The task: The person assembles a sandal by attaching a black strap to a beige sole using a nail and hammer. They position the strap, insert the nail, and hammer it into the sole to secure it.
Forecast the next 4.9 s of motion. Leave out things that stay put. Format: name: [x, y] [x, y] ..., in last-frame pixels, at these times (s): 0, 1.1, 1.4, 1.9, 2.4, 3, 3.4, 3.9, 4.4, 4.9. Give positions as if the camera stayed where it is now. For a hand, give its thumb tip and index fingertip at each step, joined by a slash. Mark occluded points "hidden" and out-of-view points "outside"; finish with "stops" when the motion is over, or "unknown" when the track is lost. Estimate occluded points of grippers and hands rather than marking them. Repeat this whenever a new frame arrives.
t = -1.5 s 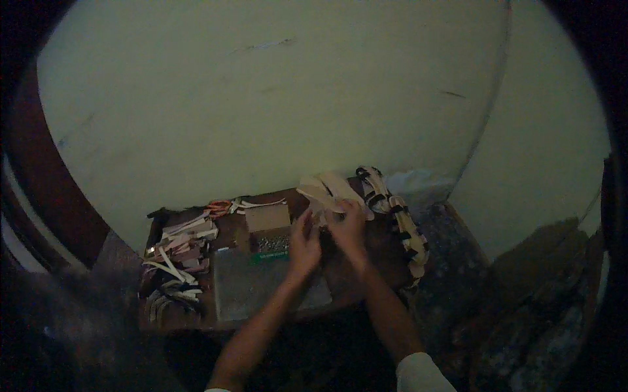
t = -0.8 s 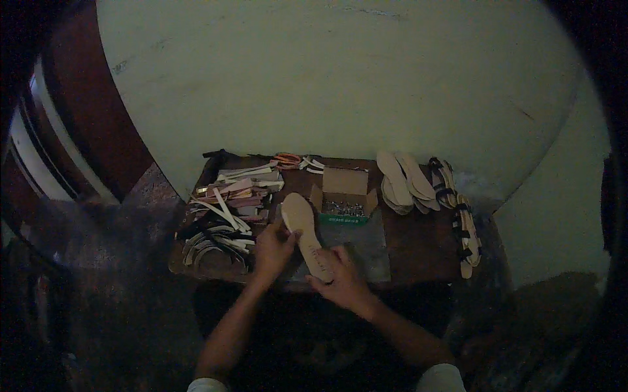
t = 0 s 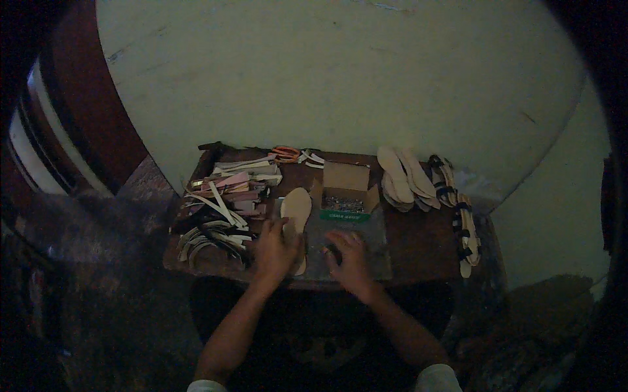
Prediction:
left hand: [297, 237]/[285, 219] [343, 211]/[346, 206] [339, 206]/[337, 203] [342, 208]/[345, 204] [338, 206]/[341, 200] [350, 208]/[354, 199] [344, 206]/[345, 196] [335, 247]/[341, 242] [324, 230]/[323, 222] [281, 251]/[280, 246]
right hand: [327, 253]/[328, 234] [356, 220]/[358, 214] [357, 220]/[357, 213] [358, 217]/[358, 210] [359, 217]/[357, 210] [362, 218]/[360, 211] [358, 216]/[357, 209] [357, 223]/[356, 210] [363, 221]/[359, 209] [332, 241]/[329, 234]

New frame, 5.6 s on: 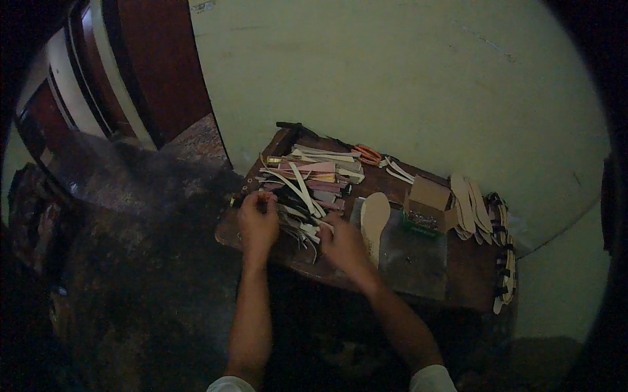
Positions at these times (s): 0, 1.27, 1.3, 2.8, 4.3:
wide black strap with beige lining: [280, 208] [254, 203] [250, 205] [213, 236] [377, 234]
narrow black strap: hidden hidden hidden [247, 201] [422, 239]
left hand: [274, 198]/[267, 198] [250, 196]/[250, 199] [247, 197]/[246, 199] [202, 220]/[206, 214] [380, 234]/[382, 225]
right hand: [323, 229]/[324, 223] [297, 213]/[299, 207] [293, 218]/[296, 211] [266, 211]/[264, 206] [405, 244]/[408, 226]

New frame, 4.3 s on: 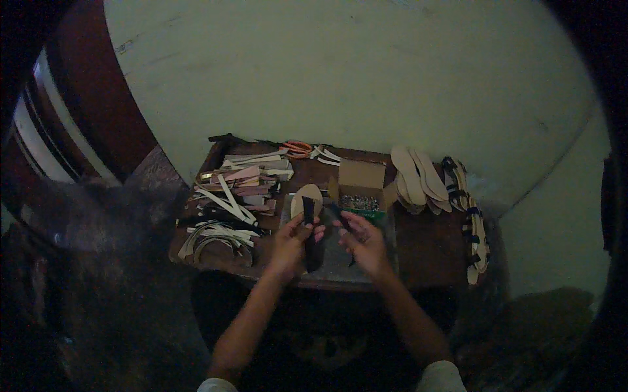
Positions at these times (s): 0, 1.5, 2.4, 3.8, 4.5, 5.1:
beige sandal sole: [305, 218] [305, 218] [294, 223] [347, 218] [364, 200] [333, 217]
wide black strap with beige lining: [310, 227] [396, 231] [331, 227] [338, 242] [340, 255] [340, 237]
narrow black strap: [344, 225] [393, 238] [389, 225] stops
left hand: [312, 227]/[314, 217] [310, 222]/[309, 216] [302, 228]/[280, 198] [316, 248]/[314, 240] [321, 270]/[323, 258] [319, 249]/[316, 236]
right hand: [339, 232]/[342, 213] [394, 230]/[404, 215] [344, 241]/[340, 231] [346, 248]/[346, 227] [353, 246]/[353, 230] [343, 247]/[345, 231]

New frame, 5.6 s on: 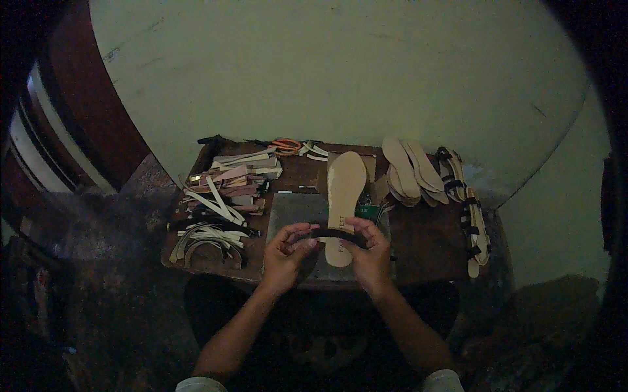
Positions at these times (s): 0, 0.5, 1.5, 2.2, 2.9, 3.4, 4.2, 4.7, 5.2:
beige sandal sole: [342, 206] [336, 209] [335, 210] [340, 211] [336, 212] [336, 209] [294, 187] [308, 202] [331, 214]
wide black strap with beige lining: [332, 232] [326, 219] [323, 219] [341, 230] [294, 234] [302, 223] [247, 206] [265, 202] [307, 203]
small metal nail: hidden hidden hidden hidden hidden hidden [339, 243] [338, 246] [331, 232]
left hand: [313, 242]/[309, 228] [313, 242]/[311, 227] [312, 242]/[311, 229] [327, 251]/[318, 233] [322, 247]/[320, 241] [323, 249]/[321, 242] [281, 227]/[279, 221] [291, 232]/[288, 225] [304, 242]/[299, 232]
right hand: [339, 240]/[346, 221] [337, 238]/[339, 227] [338, 237]/[340, 226] [337, 238]/[339, 226] [333, 237]/[334, 228] [333, 237]/[334, 228] [345, 234]/[346, 224] [344, 246]/[341, 239] [335, 243]/[335, 233]

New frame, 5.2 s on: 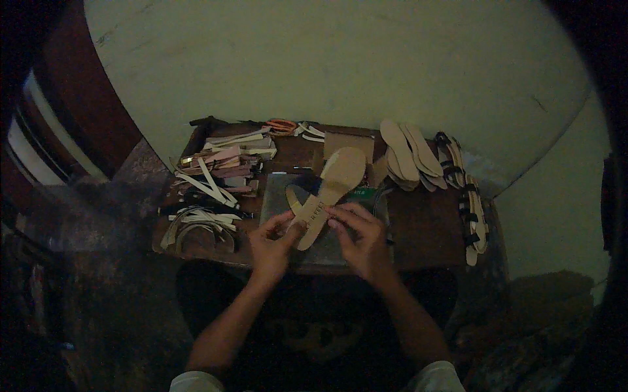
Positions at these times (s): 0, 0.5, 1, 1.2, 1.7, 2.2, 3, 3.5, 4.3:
beige sandal sole: [328, 195] [346, 213] [344, 213] [344, 214] [342, 215] [342, 215] [344, 221] [345, 220] [317, 202]
wide black strap with beige lining: [302, 184] [352, 212] [356, 207] [358, 207] [357, 206] [357, 206] [351, 237] [348, 241] [322, 203]
small metal nail: [328, 214] [322, 235] [321, 232] [323, 231] [321, 232] [321, 232] hidden hidden hidden
left hand: [299, 224]/[294, 215] [316, 239]/[313, 222] [316, 239]/[313, 224] [317, 238]/[313, 224] [314, 235]/[311, 221] [315, 236]/[312, 222] [317, 242]/[319, 229] [319, 244]/[322, 232] [291, 215]/[286, 211]
right hand: [332, 226]/[332, 215] [331, 239]/[328, 230] [332, 239]/[328, 233] [330, 238]/[328, 230] [330, 237]/[329, 228] [331, 236]/[330, 228] [335, 236]/[331, 223] [335, 234]/[334, 227] [348, 221]/[337, 212]

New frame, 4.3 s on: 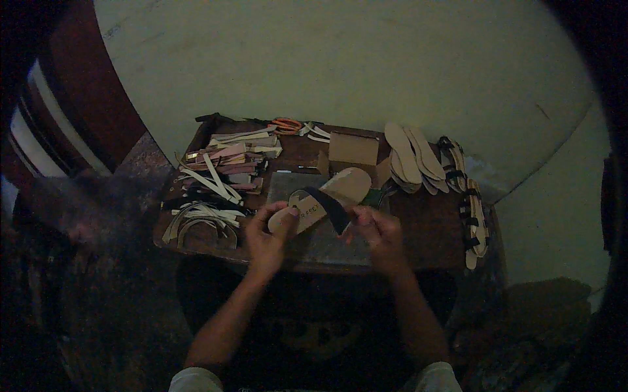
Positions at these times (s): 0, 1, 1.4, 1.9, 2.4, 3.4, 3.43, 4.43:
beige sandal sole: [322, 201] [324, 202] [325, 195] [314, 192] [314, 192] [317, 191] [317, 192] [311, 189]
wide black strap with beige lining: [327, 202] [314, 207] [313, 204] [309, 203] [308, 205] [304, 208] [304, 208] [298, 203]
left hand: [296, 213]/[290, 209] [299, 217]/[298, 211] [304, 219]/[307, 215] [300, 220]/[298, 219] [300, 217]/[298, 219] [300, 219]/[295, 221] [301, 220]/[296, 221] [296, 217]/[289, 216]
right hand: [352, 220]/[341, 212] [325, 238]/[330, 219] [326, 232]/[331, 217] [328, 230]/[330, 214] [326, 232]/[328, 216] [322, 235]/[324, 217] [322, 235]/[324, 217] [342, 228]/[345, 223]

